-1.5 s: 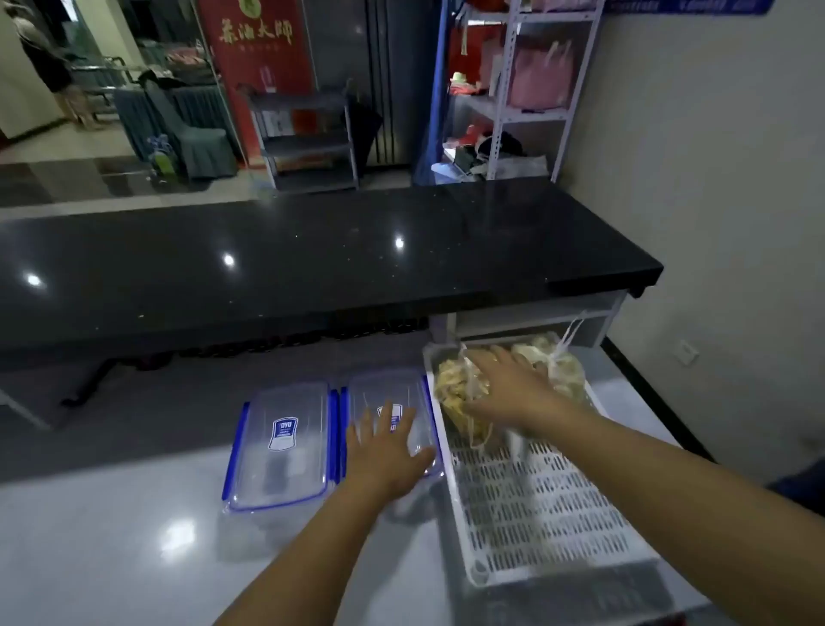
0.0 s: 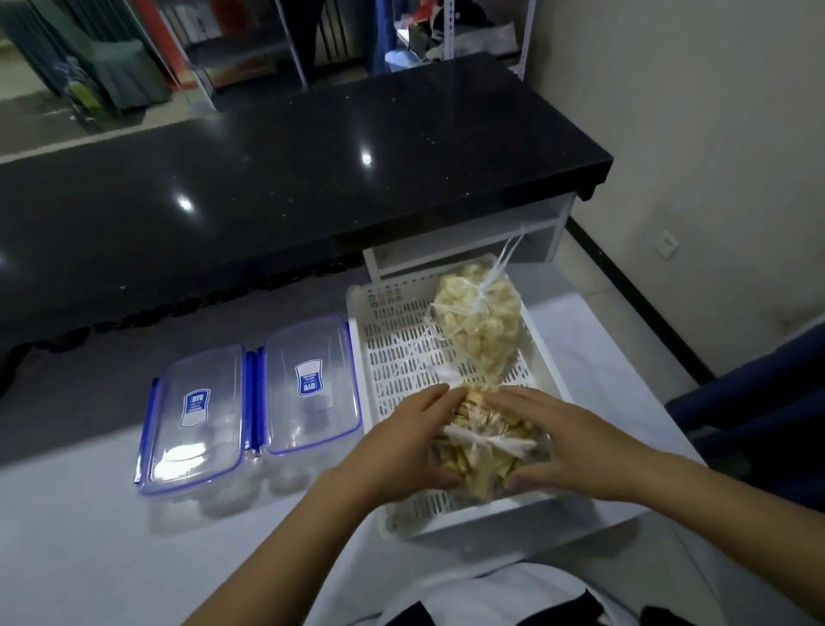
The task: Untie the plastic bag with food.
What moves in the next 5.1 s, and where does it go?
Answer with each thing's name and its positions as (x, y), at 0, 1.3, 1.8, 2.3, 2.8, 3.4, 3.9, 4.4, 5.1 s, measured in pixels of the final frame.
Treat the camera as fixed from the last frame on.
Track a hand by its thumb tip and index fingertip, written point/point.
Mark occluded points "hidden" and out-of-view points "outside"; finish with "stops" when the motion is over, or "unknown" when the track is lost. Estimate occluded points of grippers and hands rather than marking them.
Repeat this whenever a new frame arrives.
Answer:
plastic bag of yellow food strips: (487, 443) (485, 443) (491, 440) (488, 448) (478, 446) (502, 447) (510, 448) (536, 443) (547, 450)
left hand: (464, 481)/(466, 382) (458, 459)/(467, 443) (468, 452)/(473, 437) (486, 439)/(491, 424) (448, 455)/(457, 442) (472, 416)/(489, 395) (426, 437)/(436, 423) (409, 394)/(411, 358) (418, 426)/(387, 323)
right hand: (506, 485)/(478, 391) (498, 409)/(489, 410) (527, 408)/(522, 406) (508, 437)/(503, 433) (545, 400)/(545, 397) (513, 402)/(509, 400) (576, 385)/(563, 384) (597, 293)/(582, 275) (688, 270)/(585, 297)

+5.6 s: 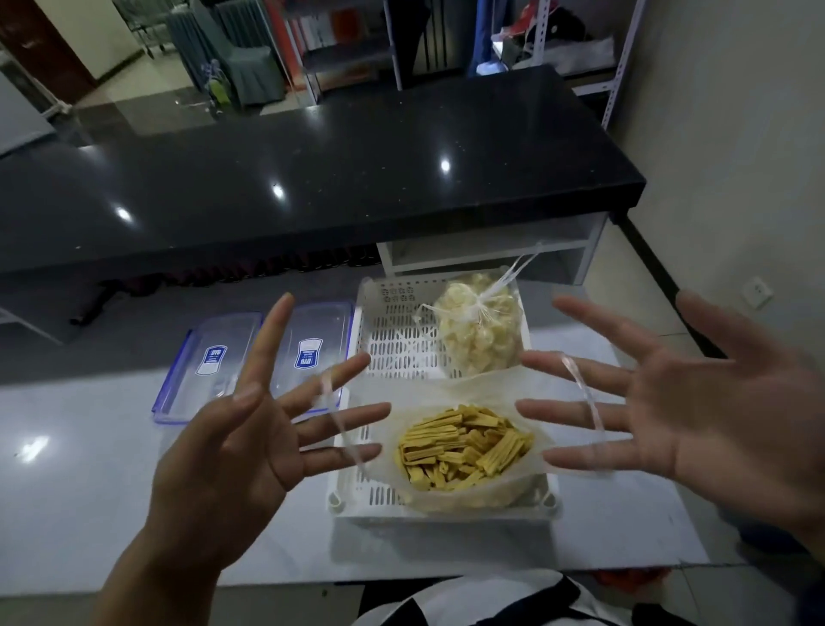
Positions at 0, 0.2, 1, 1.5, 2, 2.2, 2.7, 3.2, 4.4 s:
plastic bag of pale food chunks: (478, 323) (478, 323) (478, 328) (467, 337) (461, 355) (460, 356) (459, 348) (449, 356) (453, 321)
left hand: (272, 370)/(289, 296) (265, 326)/(303, 283) (467, 298)/(482, 289) (452, 308)/(455, 307) (442, 343)/(444, 331) (454, 332)/(461, 320) (426, 323)/(430, 316) (444, 330)/(450, 325) (386, 252)/(389, 242)
right hand: (623, 315)/(537, 331) (639, 302)/(582, 319) (478, 318)/(480, 305) (482, 305)/(477, 304) (486, 336)/(479, 328) (467, 334)/(463, 331) (480, 319)/(485, 318) (460, 328)/(456, 325) (493, 257)/(494, 254)

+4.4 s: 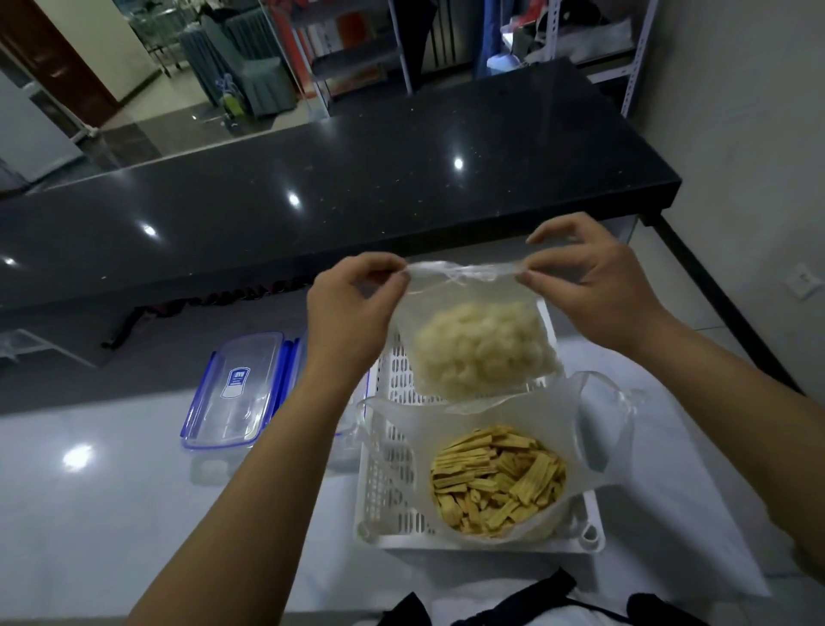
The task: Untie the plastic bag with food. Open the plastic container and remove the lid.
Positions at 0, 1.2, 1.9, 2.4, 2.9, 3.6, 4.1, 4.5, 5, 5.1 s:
plastic bag of pale food chunks: (477, 338) (468, 343) (473, 310) (468, 323) stops
clear container with blue latches: (236, 400) (236, 400) (236, 400) (236, 400) (236, 400) (236, 400) (180, 468) (192, 478) (203, 478) (206, 478)
clear blue-rimmed lid: (235, 387) (235, 387) (235, 387) (235, 387) (235, 387) (235, 387) (174, 458) (182, 470) stops
left hand: (406, 275)/(408, 265) (299, 201)/(346, 182) (336, 144)/(376, 150) (357, 202)/(383, 198) (329, 433)/(303, 375) (232, 447)/(221, 394) (158, 546)/(137, 476) (111, 495)/(128, 467) (120, 499)/(147, 474) (116, 500)/(144, 475)
right hand: (518, 275)/(520, 272) (630, 139)/(555, 148) (631, 85)/(556, 126) (577, 148)/(556, 166) (343, 380)/(347, 293) (206, 453)/(226, 389) (172, 516)/(186, 456) (194, 499)/(231, 456) (208, 503)/(225, 472) (211, 503)/(229, 471)

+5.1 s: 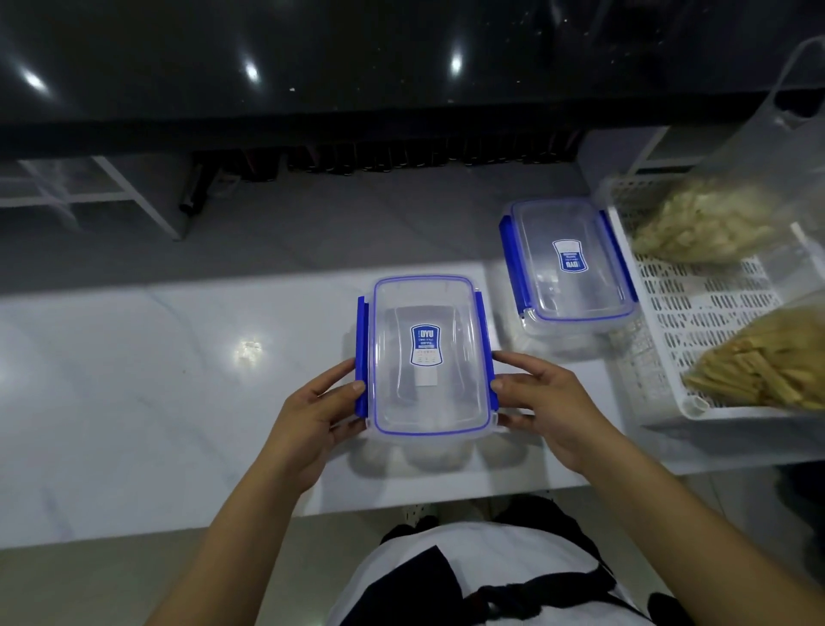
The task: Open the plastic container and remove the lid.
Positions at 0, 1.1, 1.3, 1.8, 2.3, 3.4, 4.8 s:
clear container with blue latches: (427, 367) (425, 355) (425, 355) (425, 355) (425, 355) (412, 362) (325, 310)
clear blue-rimmed lid: (427, 354) (425, 352) (425, 347) (327, 333) (87, 365) (71, 380) (71, 380)
left hand: (361, 386)/(362, 362) (417, 444)/(382, 355) (415, 441)/(379, 350) (328, 447)/(275, 346) (67, 460)/(40, 372) (183, 426)/(218, 352) (364, 357)/(340, 282)
right hand: (491, 386)/(488, 355) (440, 441)/(461, 346) (441, 437)/(464, 343) (370, 438)/(373, 334) (104, 446)/(117, 356) (304, 381)/(377, 321) (498, 293)/(527, 256)

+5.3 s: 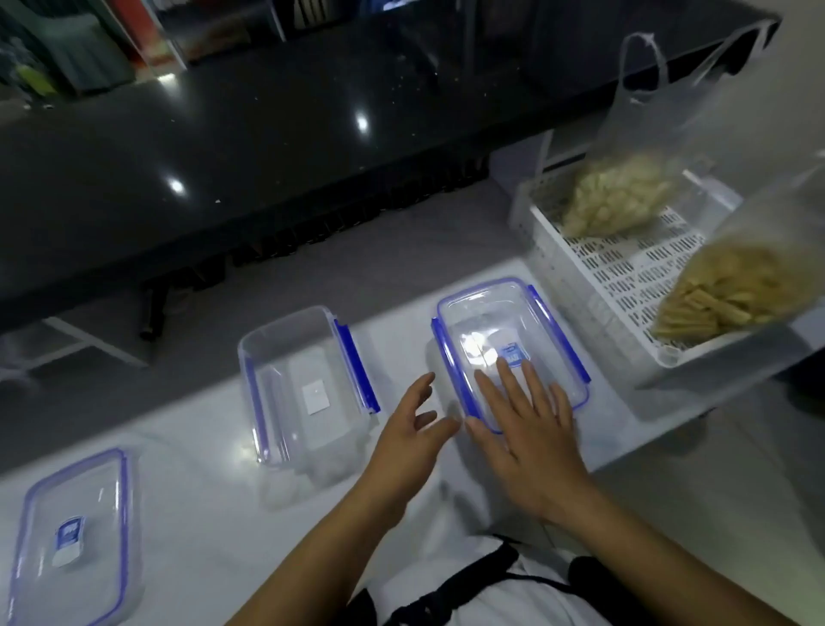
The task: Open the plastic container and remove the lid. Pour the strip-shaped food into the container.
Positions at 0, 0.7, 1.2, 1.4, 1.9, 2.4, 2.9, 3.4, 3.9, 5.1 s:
clear container with blue latches: (508, 364) (503, 416) (506, 416) (507, 414) (481, 336) (467, 318) stops
clear blue-rimmed lid: (511, 354) (504, 408) (506, 406) (506, 405) (482, 318) (458, 293) (106, 485) (76, 543) (74, 512) (65, 492)
left hand: (460, 406)/(433, 364) (455, 468)/(440, 423) (491, 502)/(440, 409) (498, 504)/(454, 404) (492, 395)/(444, 323) (471, 378)/(410, 302) outside/(11, 526) outside/(4, 561) (29, 617)/(1, 531) outside/(408, 533)
right hand: (478, 414)/(487, 357) (573, 442)/(566, 422) (575, 457)/(576, 405) (537, 502)/(535, 410) (521, 382)/(500, 308) (503, 371)/(491, 295) (147, 589)/(124, 502) outside/(73, 558) (81, 594)/(83, 517) outside/(525, 559)

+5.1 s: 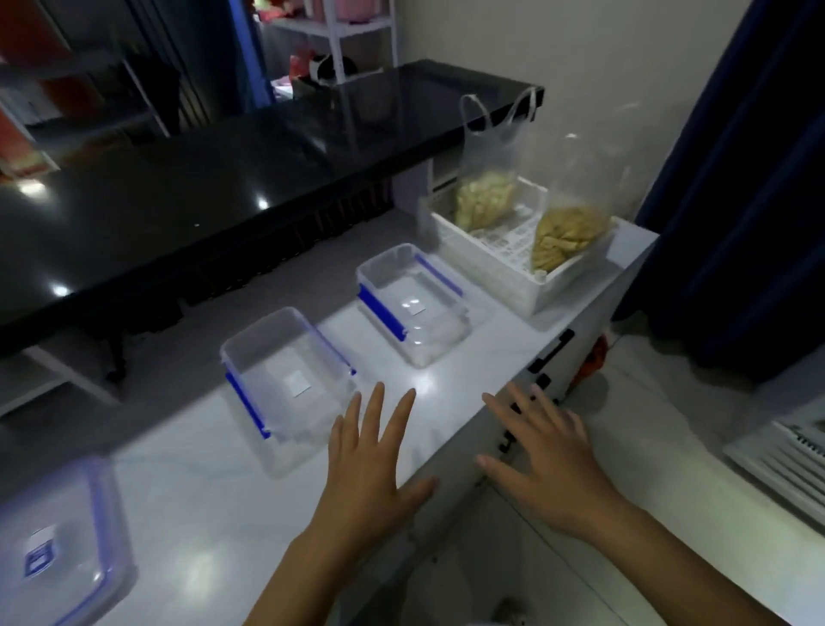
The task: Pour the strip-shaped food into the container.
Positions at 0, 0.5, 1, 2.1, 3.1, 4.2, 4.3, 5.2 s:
plastic bag of yellow food strips: (570, 230) (570, 230) (570, 230) (606, 147) (482, 223) (476, 230) (472, 226) (467, 236)
left hand: (447, 468)/(408, 386) (567, 308)/(547, 236) (600, 143)/(566, 84) outside (367, 216)/(315, 197) (380, 271)/(344, 282) stops
right hand: (480, 453)/(486, 388) (651, 307)/(658, 264) (645, 135)/(647, 129) (638, 149)/(598, 171) (498, 201)/(496, 192) (492, 201)/(489, 192) (491, 197)/(484, 185) (486, 192)/(482, 181)

